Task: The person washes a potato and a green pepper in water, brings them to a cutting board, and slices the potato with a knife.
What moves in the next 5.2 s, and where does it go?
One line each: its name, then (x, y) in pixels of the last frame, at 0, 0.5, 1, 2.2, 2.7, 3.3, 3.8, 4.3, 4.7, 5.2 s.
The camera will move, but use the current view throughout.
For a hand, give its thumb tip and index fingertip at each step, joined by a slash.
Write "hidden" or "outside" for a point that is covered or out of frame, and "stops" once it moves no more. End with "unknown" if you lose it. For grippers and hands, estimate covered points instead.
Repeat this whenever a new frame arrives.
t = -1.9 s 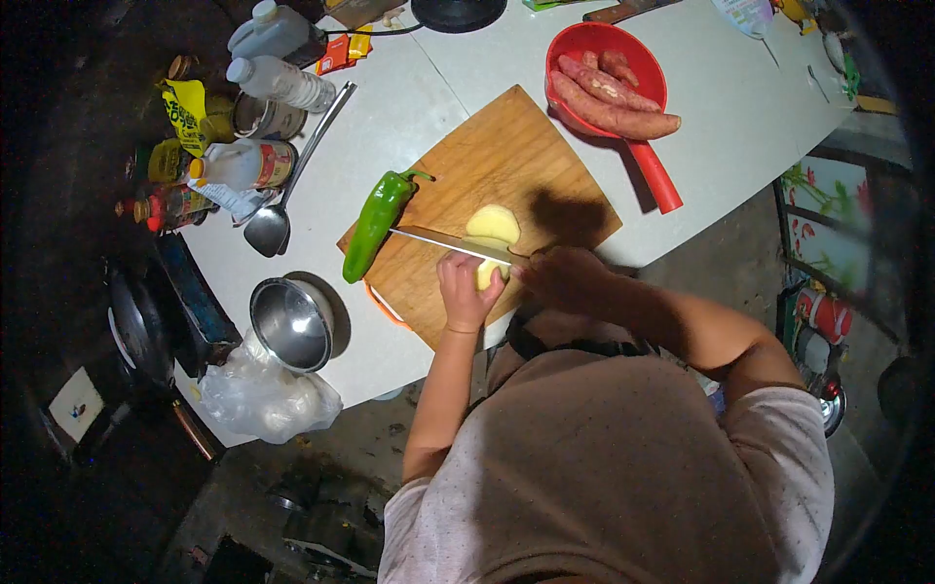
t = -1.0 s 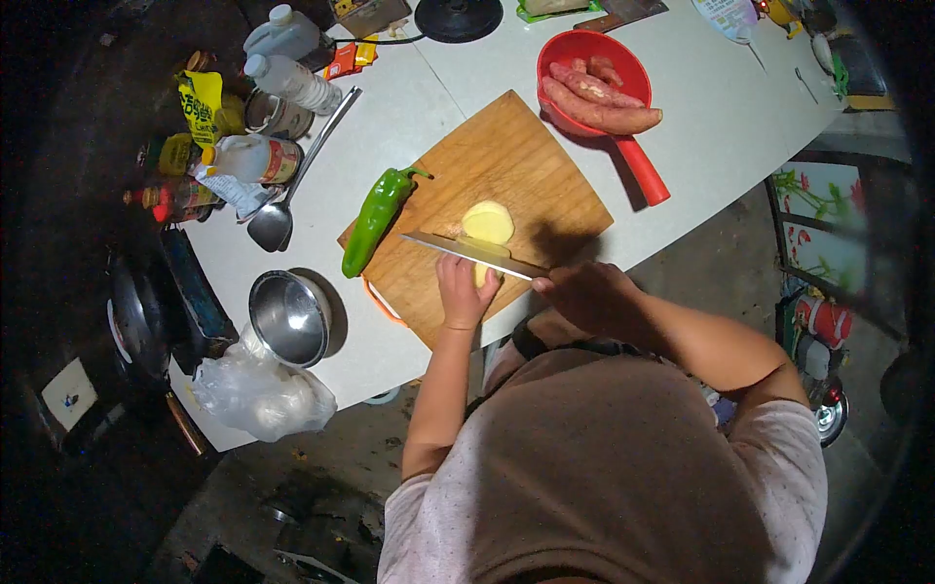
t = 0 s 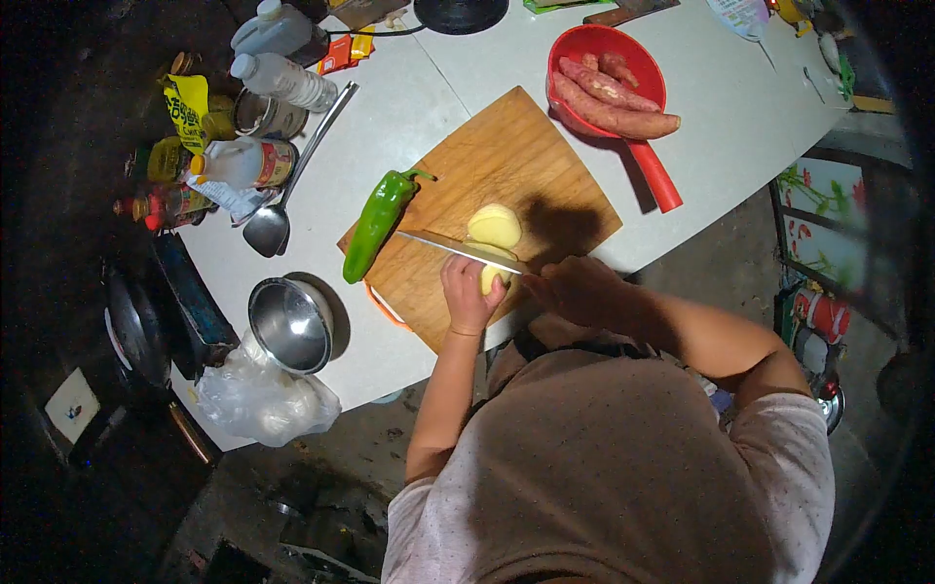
steel cleaver: (467, 251) (468, 245) (480, 266) (464, 255) (472, 265) (460, 248) (471, 264) (470, 264) (457, 252) (465, 262)
right hand: (542, 294)/(541, 282) (531, 279)/(531, 272) (556, 302)/(563, 298) (537, 292)/(542, 283) (552, 309)/(546, 297) (524, 284)/(523, 276) (554, 308)/(550, 294) (549, 310)/(543, 297) (531, 294)/(525, 282) (547, 306)/(547, 294)

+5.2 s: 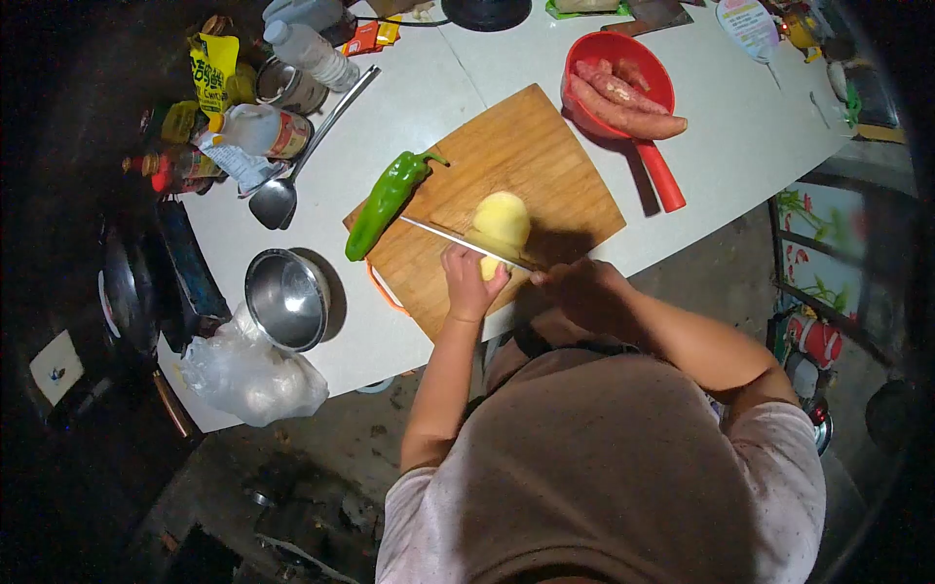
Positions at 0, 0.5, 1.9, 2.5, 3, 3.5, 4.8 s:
right hand: (550, 293)/(551, 283) (550, 298)/(554, 292) (568, 310)/(550, 284) (546, 318)/(552, 300) (544, 325)/(545, 292) (537, 277)/(533, 266) (545, 326)/(542, 296)

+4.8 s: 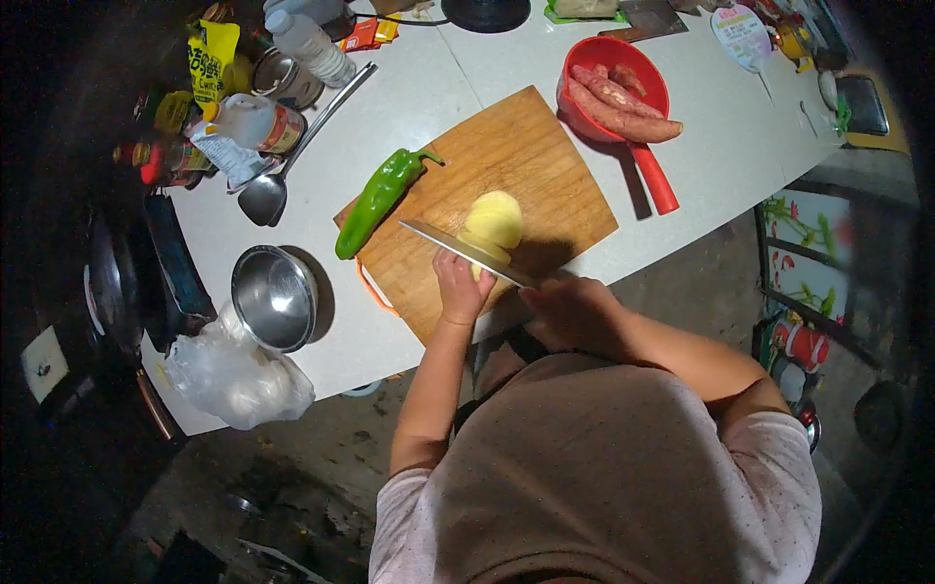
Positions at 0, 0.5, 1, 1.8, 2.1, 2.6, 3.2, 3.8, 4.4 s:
steel cleaver: (469, 254) (460, 236) (465, 249) (467, 252) (454, 240) (458, 242) (468, 256) (458, 245) (456, 240)
right hand: (540, 326)/(537, 296) (519, 304)/(514, 272) (545, 298)/(535, 286) (530, 329)/(530, 293) (524, 310)/(514, 277) (536, 293)/(529, 283) (532, 322)/(546, 307) (523, 319)/(518, 281) (513, 281)/(512, 270)

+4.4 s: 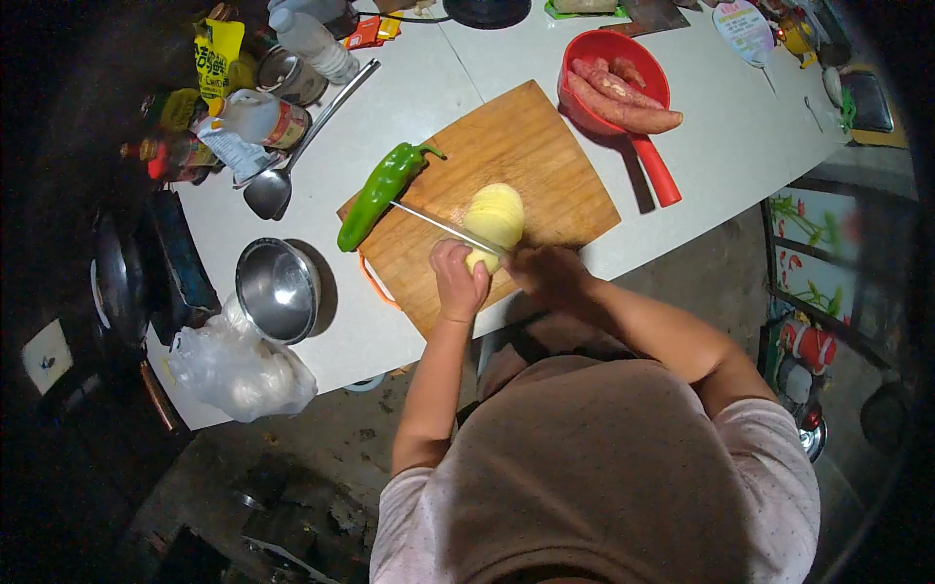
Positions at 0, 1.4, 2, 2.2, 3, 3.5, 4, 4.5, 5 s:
steel cleaver: (456, 232) (471, 257) (465, 247) (460, 241) (461, 235) (541, 172) (548, 167) (576, 177) (605, 176)
peeled potato: (481, 261) (477, 266) (477, 265) (477, 263) (481, 263) (473, 272) (466, 271) (450, 277) (450, 277)
left hand: (481, 263)/(468, 248) (484, 258)/(468, 240) (483, 262)/(467, 243) (482, 262)/(466, 243) (501, 268)/(472, 246) (487, 287)/(460, 251) (483, 292)/(462, 254) (548, 243)/(513, 201) (796, 281)/(790, 277)
right hand: (513, 273)/(513, 263) (537, 314)/(539, 300) (532, 325)/(531, 289) (531, 324)/(525, 284) (503, 273)/(527, 275) (593, 245)/(597, 217) (577, 226)/(582, 195) (606, 241)/(606, 215) (795, 313)/(792, 314)

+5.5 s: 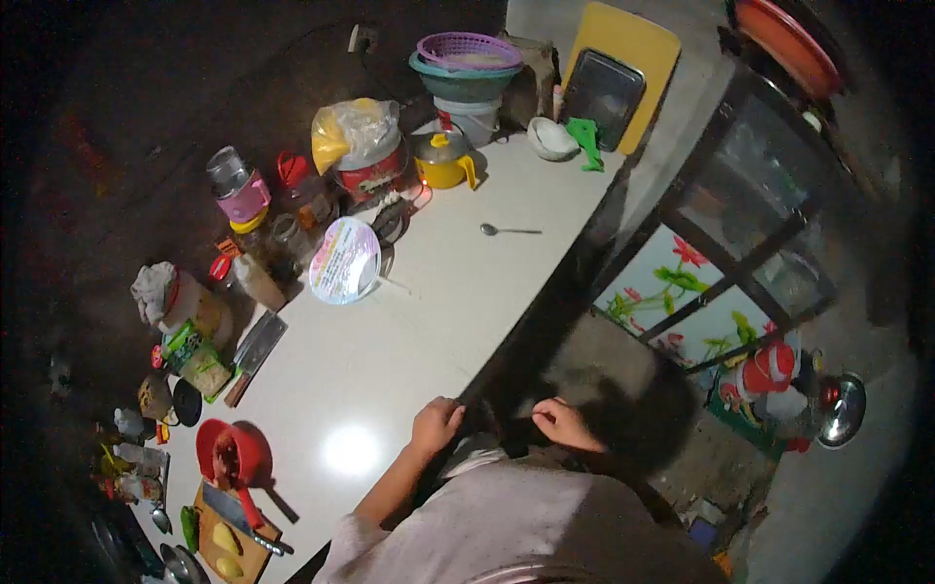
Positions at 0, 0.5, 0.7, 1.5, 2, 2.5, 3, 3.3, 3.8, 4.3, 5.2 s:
left hand: (463, 411)/(456, 411) (474, 248)/(469, 253) (468, 226)/(468, 231) (444, 182)/(429, 186) (447, 185)/(430, 189) (482, 194)/(480, 195) (504, 198)/(512, 200) (498, 193)/(501, 195) (454, 189)/(438, 196) (447, 196)/(426, 192) (477, 209)/(487, 208)
right hand: (535, 416)/(536, 410) (498, 214)/(505, 206) (472, 184)/(484, 168) (464, 172)/(468, 164) (466, 170)/(468, 162) (464, 166)/(465, 157) (466, 174)/(467, 165) (464, 174)/(464, 163) (465, 174)/(465, 166) (468, 174)/(470, 170) (490, 180)/(492, 167)

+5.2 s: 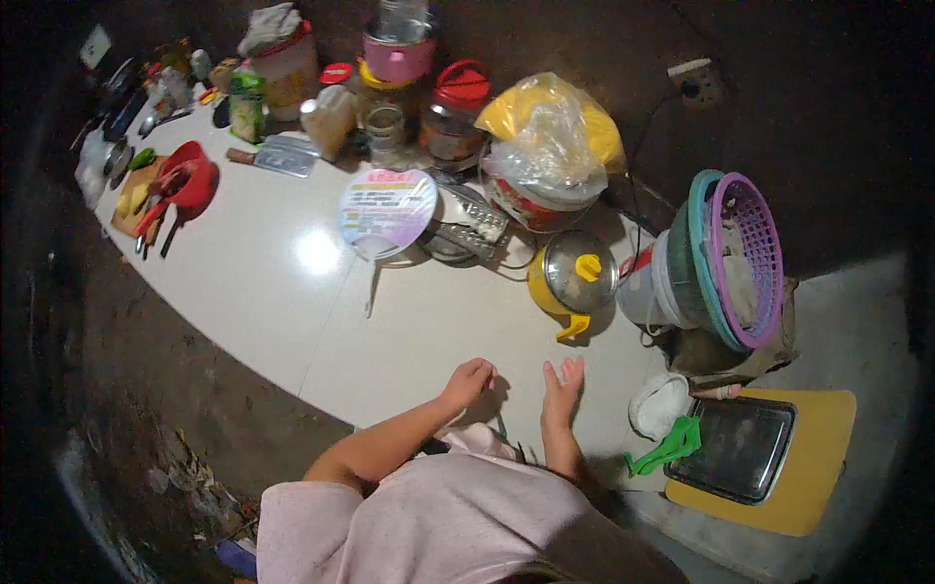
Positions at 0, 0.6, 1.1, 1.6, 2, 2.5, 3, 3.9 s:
steel cleaver: (150, 209) (150, 209) (150, 209) (150, 209) (150, 192) (124, 194) (118, 197) (112, 191)
left hand: (489, 365)/(496, 377) (303, 429)/(311, 449) (143, 430)/(150, 439) (101, 371)/(105, 374) (85, 312)/(87, 316) (96, 224)/(100, 219) (112, 206)/(116, 195) (122, 212)/(127, 205)
right hand: (547, 367)/(578, 358) (333, 424)/(339, 408) (146, 409)/(147, 395) (131, 250)/(138, 240) (139, 227)/(147, 203) (108, 224)/(115, 221) (109, 225)/(112, 220) (101, 213)/(104, 214)

